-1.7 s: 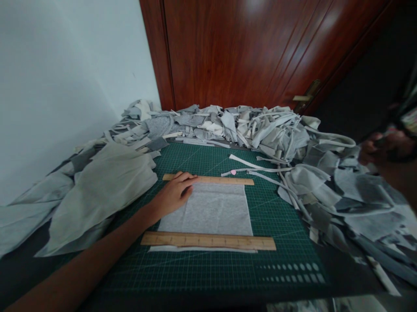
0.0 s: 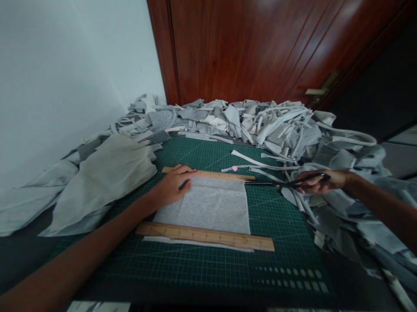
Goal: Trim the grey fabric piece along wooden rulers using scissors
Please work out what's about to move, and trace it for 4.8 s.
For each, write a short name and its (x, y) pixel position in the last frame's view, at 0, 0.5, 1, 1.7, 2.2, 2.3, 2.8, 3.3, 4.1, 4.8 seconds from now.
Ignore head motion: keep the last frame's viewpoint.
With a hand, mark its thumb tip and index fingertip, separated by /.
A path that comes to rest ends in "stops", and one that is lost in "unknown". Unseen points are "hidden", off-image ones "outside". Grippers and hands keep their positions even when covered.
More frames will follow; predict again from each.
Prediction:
black scissors: (287, 184) hidden hidden (281, 186) (281, 187) (281, 186) (280, 186) (282, 186) (279, 185) (277, 184)
left hand: (190, 180)/(201, 174) (191, 181)/(202, 174) (190, 181)/(201, 174) (191, 181)/(201, 175) (190, 180)/(200, 175) (190, 180)/(200, 176) (190, 181)/(200, 176) (191, 181)/(202, 173) (231, 205)/(239, 200) (246, 207)/(250, 194)

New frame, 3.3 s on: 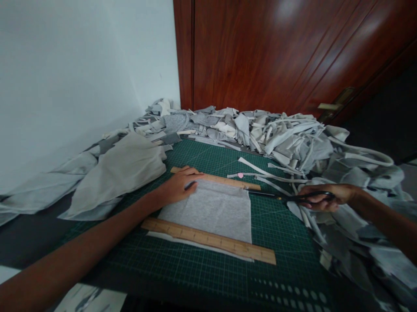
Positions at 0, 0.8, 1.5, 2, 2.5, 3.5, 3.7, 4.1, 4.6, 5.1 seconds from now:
black scissors: (288, 198) (285, 197) (283, 195) (277, 196) (272, 198) (272, 197) (272, 197) (272, 195) stops
left hand: (197, 183)/(209, 177) (235, 210)/(242, 207) (250, 215)/(255, 202) (249, 216)/(256, 202) (250, 216)/(255, 202) (248, 213)/(253, 209) (240, 187)/(245, 190) (245, 189)/(243, 192) (245, 186)/(243, 189) (246, 187)/(244, 188)

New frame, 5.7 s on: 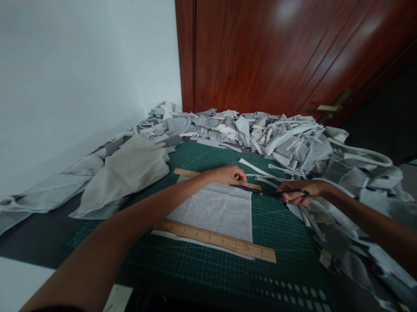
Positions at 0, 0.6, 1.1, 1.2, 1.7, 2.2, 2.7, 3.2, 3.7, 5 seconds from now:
black scissors: (268, 193) (267, 193) (261, 192) (261, 193) (263, 193) (260, 192) (260, 192) (259, 192) (256, 190) (248, 189)
right hand: (284, 199)/(288, 200) (284, 200)/(288, 198) (274, 199)/(280, 199) (276, 199)/(280, 201) (280, 195)/(281, 203) (276, 192)/(278, 202) (275, 194)/(278, 201) (273, 198)/(279, 196) (272, 192)/(276, 198) (260, 195)/(265, 196)

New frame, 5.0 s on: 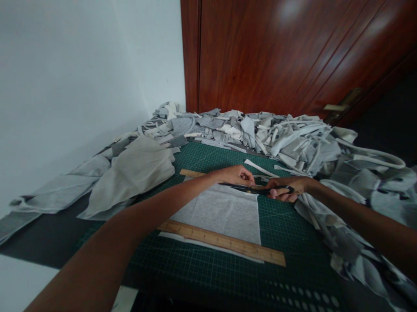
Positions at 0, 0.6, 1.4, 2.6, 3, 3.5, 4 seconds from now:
black scissors: (255, 190) (252, 190) (246, 189) (249, 193) (246, 191) (240, 190) (240, 190)
left hand: (255, 188)/(253, 188) (255, 188)/(254, 188) (255, 183)/(254, 186) (256, 183)/(255, 185) (253, 183)/(255, 186) (250, 184)/(257, 184) (252, 180)/(257, 181)
right hand: (268, 196)/(273, 197) (267, 193)/(269, 200) (258, 193)/(263, 199) (256, 200)/(267, 198) (257, 196)/(260, 201) (249, 198)/(255, 196) (250, 201)/(256, 199)

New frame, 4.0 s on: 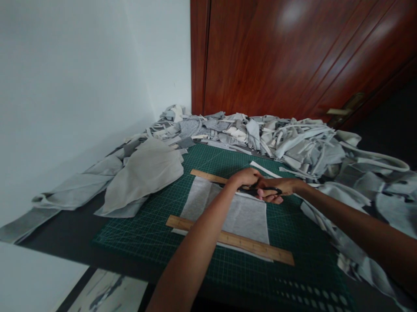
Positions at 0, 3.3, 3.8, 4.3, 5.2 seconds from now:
black scissors: (248, 190) hidden (235, 189) (256, 184) (286, 176)

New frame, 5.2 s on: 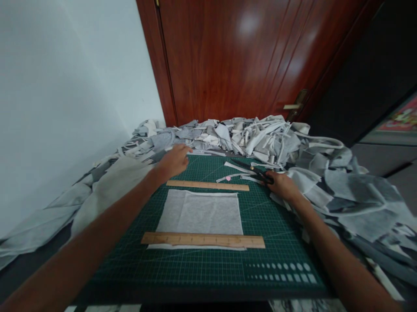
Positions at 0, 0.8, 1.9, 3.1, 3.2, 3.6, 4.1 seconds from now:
thin wooden ruler: (208, 185) (210, 186) (206, 185) (201, 198) stops
left hand: (184, 157)/(191, 152) (186, 188)/(191, 188) (180, 203)/(192, 201) (178, 205)/(192, 196) (179, 205)/(193, 196) (182, 208)/(195, 199) (191, 209)/(197, 198)
right hand: (266, 181)/(264, 178) (273, 184)/(268, 182) (244, 190)/(236, 186) (237, 201)/(231, 194) (237, 199)/(232, 193) (237, 192)/(232, 188) (228, 178)/(227, 179)

